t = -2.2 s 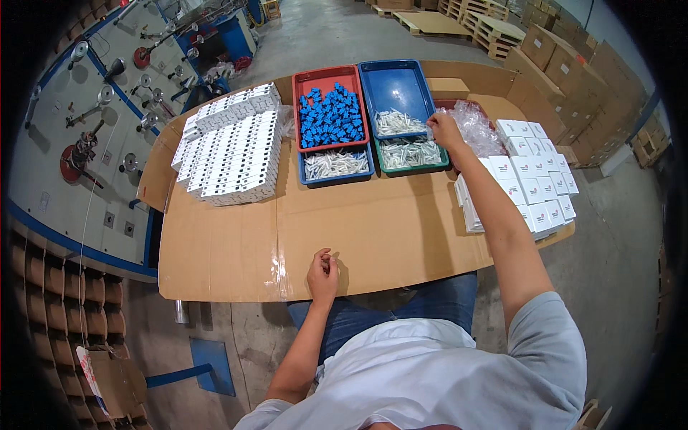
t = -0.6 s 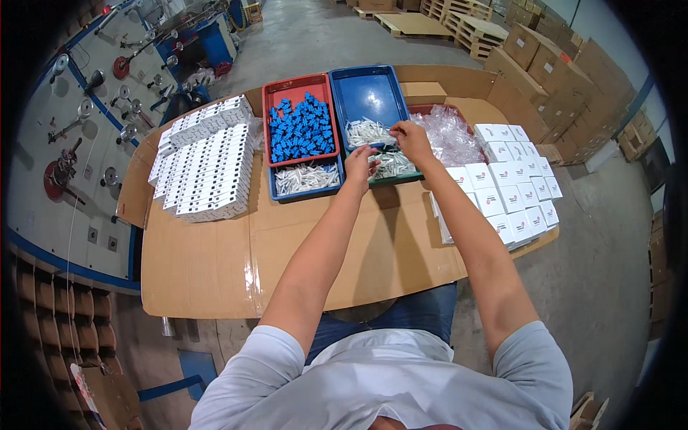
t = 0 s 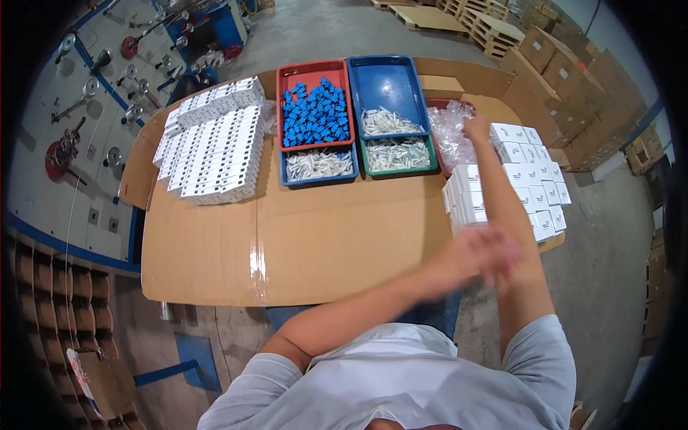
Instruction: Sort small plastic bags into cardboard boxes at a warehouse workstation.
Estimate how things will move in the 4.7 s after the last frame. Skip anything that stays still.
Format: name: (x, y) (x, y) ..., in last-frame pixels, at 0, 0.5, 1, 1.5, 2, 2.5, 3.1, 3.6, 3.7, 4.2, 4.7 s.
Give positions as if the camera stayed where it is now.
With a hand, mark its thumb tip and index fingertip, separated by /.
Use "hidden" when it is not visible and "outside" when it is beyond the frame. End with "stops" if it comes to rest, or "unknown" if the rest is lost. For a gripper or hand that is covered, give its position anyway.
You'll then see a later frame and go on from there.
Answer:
white square plastic box: hidden hidden hidden hidden hidden hidden hidden hidden hidden (165, 113) (230, 243)
white square plastic box: hidden hidden hidden hidden hidden hidden hidden hidden hidden (167, 121) (239, 251)
right hand: (467, 118)/(470, 119) (397, 154)/(392, 156) (285, 157)/(287, 161) (202, 122)/(204, 115) (208, 109)/(204, 100) (208, 107)/(195, 100) (192, 118)/(192, 103) (190, 119)/(189, 105) (191, 119)/(190, 106) (175, 117)/(172, 104) (260, 243)/(241, 230)

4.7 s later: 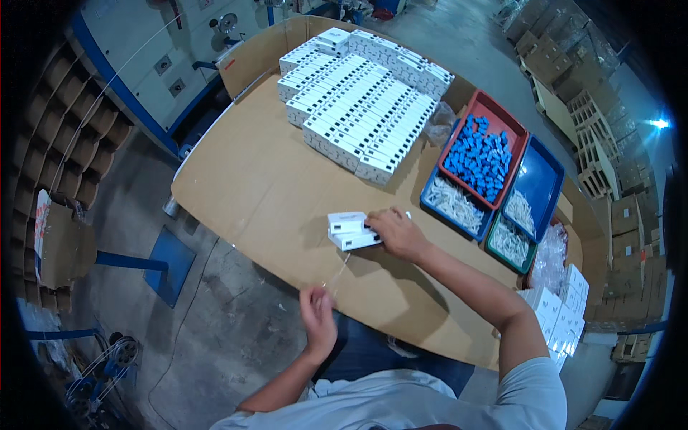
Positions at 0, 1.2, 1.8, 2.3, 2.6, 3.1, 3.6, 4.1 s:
white square plastic box: hidden (415, 289) (429, 332) (436, 325) (422, 318) (413, 312) (409, 306) (411, 299)
white square plastic box: (347, 223) (356, 249) stops
white square plastic box: (354, 239) (349, 272) stops
white square lid with logo: hidden hidden hidden (484, 311) (462, 304) stops
small blue connector: hidden hidden hidden (450, 316) (434, 308) (427, 301) hidden hidden
left hand: (324, 293)/(320, 288) (397, 273)/(400, 276) (427, 313)/(440, 315) (430, 311)/(449, 307) (426, 324)/(434, 302) (415, 316)/(422, 295) (416, 308)/(418, 286) (404, 285)/(415, 279)
right hand: (373, 242)/(369, 219) (414, 316)/(429, 268) (422, 343)/(438, 313) (475, 307)/(476, 287) (448, 304)/(456, 296) (421, 307)/(421, 299) (482, 222)/(490, 208) (434, 302)/(435, 301)

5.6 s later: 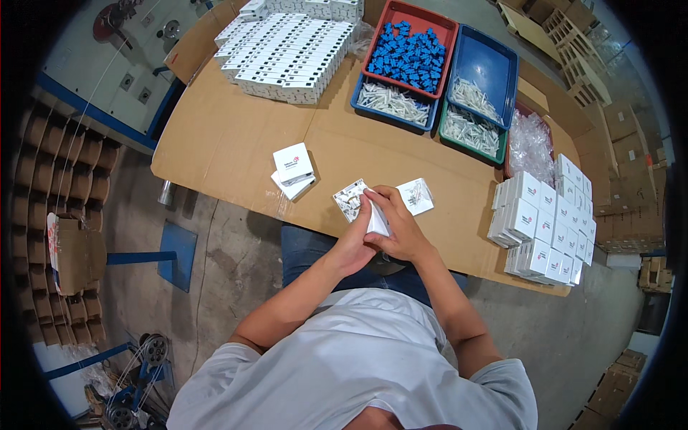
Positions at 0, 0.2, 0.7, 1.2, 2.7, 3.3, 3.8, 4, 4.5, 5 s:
white square plastic box: (375, 218) (377, 221) (392, 222) (385, 217) (390, 201) stops
white square plastic box: (292, 163) (292, 163) (292, 163) (292, 163) (292, 163) (293, 156) (368, 219) (378, 227) (388, 228) (386, 228)
white square lid with logo: hidden hidden (420, 200) (437, 208) stops
left hand: (361, 196)/(390, 198) (364, 201)/(389, 202) (373, 208)/(398, 204) (386, 229)/(394, 198) (392, 202)/(372, 175) (286, 219)/(294, 214) (357, 198)/(382, 201) (367, 208)/(386, 208) (378, 216)/(396, 213) (386, 225)/(395, 207)
right hand: (362, 240)/(368, 194) (366, 239)/(373, 199) (413, 205)/(421, 184) (391, 212)/(396, 203) (443, 196)/(446, 188) (289, 173)/(306, 138) (357, 233)/(364, 196) (368, 239)/(374, 206) (387, 237)/(394, 210) (445, 209)/(458, 194)

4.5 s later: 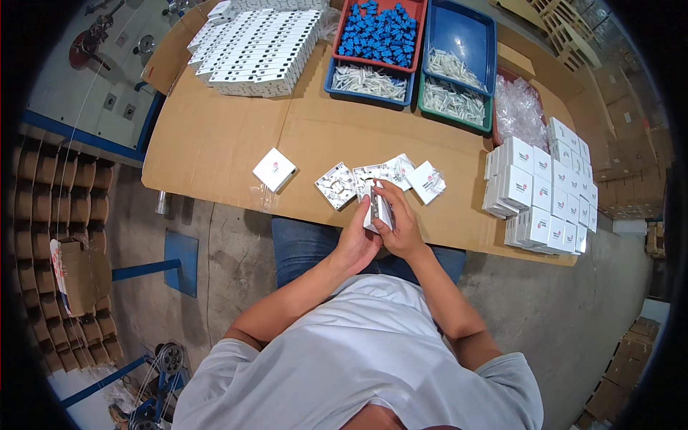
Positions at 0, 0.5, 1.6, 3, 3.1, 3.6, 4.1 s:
white square plastic box: (373, 210) (371, 210) (334, 187) (438, 170) stops
white square plastic box: (274, 170) (274, 170) (274, 170) (340, 170) (346, 178) (345, 189) (351, 204)
small blue connector: hidden (384, 195) (390, 79) hidden hidden hidden hidden
left hand: (362, 198)/(381, 194) (370, 207)/(379, 187) (341, 193)/(336, 164) (352, 212)/(318, 176) (320, 188)/(319, 166) (340, 191)/(346, 170) (323, 174)/(361, 182)
right hand: (372, 219)/(377, 190) (433, 185)/(445, 168) (390, 108)/(390, 95) (336, 184)/(351, 153) (348, 205)/(354, 151) (340, 214)/(346, 168) (347, 238)/(340, 186)

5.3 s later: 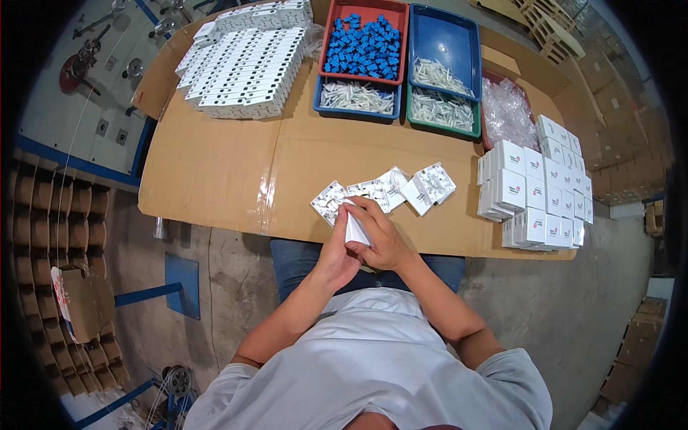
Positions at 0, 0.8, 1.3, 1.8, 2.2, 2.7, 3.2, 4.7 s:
white square plastic box: (355, 228) (360, 222) (328, 206) (328, 205) (314, 206) (297, 189) (306, 193) (359, 219)
white square lid with logo: hidden (430, 195) (452, 189) (452, 189) (452, 189) (440, 177) (442, 189) (368, 223)
small clear bag of screws: hidden hidden hidden (325, 207) (332, 195) (384, 153) stops
left hand: (337, 209)/(363, 205) (364, 223)/(364, 199) (334, 213)/(324, 188) (307, 194)/(324, 178) (301, 196)/(312, 182) (289, 183)/(279, 182) (291, 190)/(298, 167) (336, 187)/(376, 186)
right hand: (347, 246)/(348, 206) (416, 196)/(434, 178) (363, 208)/(366, 203) (355, 135)/(354, 132) (336, 200)/(341, 198) (432, 179)/(438, 165) (454, 192)/(445, 167) (376, 250)/(379, 208)

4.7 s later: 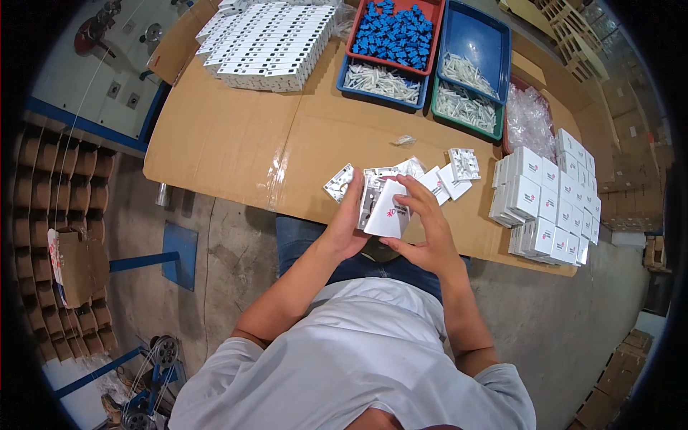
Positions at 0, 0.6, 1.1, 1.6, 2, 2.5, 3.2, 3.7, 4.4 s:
white square plastic box: (373, 204) (373, 213) (386, 209) (403, 215) (408, 218) (388, 229) (372, 220) stops
white square lid with logo: (389, 210) (386, 217) (392, 211) (410, 223) (420, 226) (399, 227) (384, 220) stops
left hand: (354, 169)/(394, 173) (360, 180)/(394, 183) (381, 201)/(388, 192) (394, 219)/(394, 203) (401, 224)/(398, 203) (388, 203)/(393, 199) (365, 189)/(392, 190) (353, 183)/(389, 194) (358, 185)/(389, 193)

